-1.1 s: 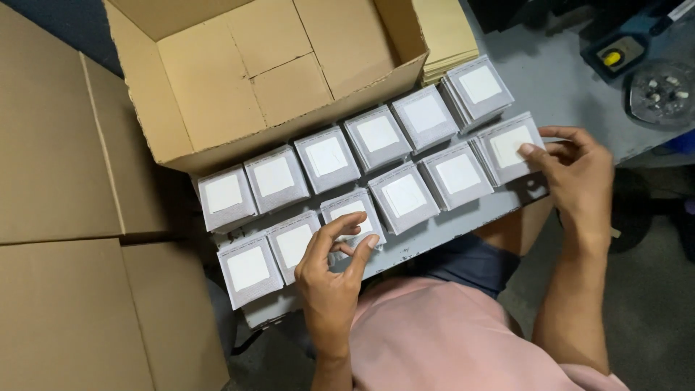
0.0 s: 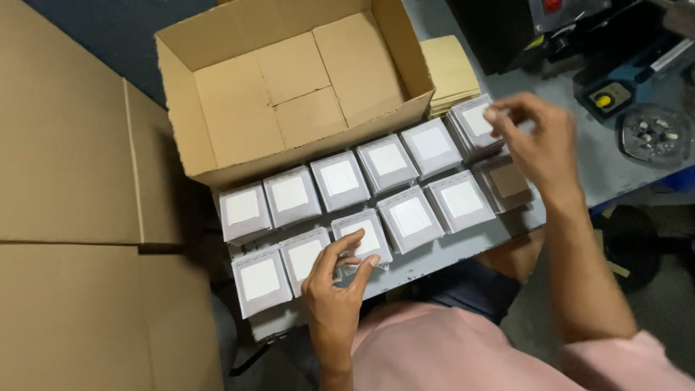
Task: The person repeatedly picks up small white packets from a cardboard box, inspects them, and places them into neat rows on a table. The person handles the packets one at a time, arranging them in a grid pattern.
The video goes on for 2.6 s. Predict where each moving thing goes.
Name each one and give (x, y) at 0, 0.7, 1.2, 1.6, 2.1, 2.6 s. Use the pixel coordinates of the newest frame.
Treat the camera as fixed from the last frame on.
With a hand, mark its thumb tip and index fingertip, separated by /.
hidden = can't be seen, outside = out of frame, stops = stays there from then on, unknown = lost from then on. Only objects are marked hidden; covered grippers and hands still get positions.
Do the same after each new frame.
tan paper envelope: (448, 67) (445, 63) (484, 63) (390, 231) (408, 268) (433, 286)
left hand: (376, 258)/(363, 238) (369, 265)/(351, 241) (376, 257)/(366, 239) (382, 238)/(366, 224) (396, 249)/(375, 249) (362, 317)/(389, 312)
right hand: (487, 116)/(491, 109) (443, 110)/(437, 90) (527, 48)/(537, 46) (410, 216)/(413, 145) (405, 262)/(417, 258) (451, 267)/(444, 263)

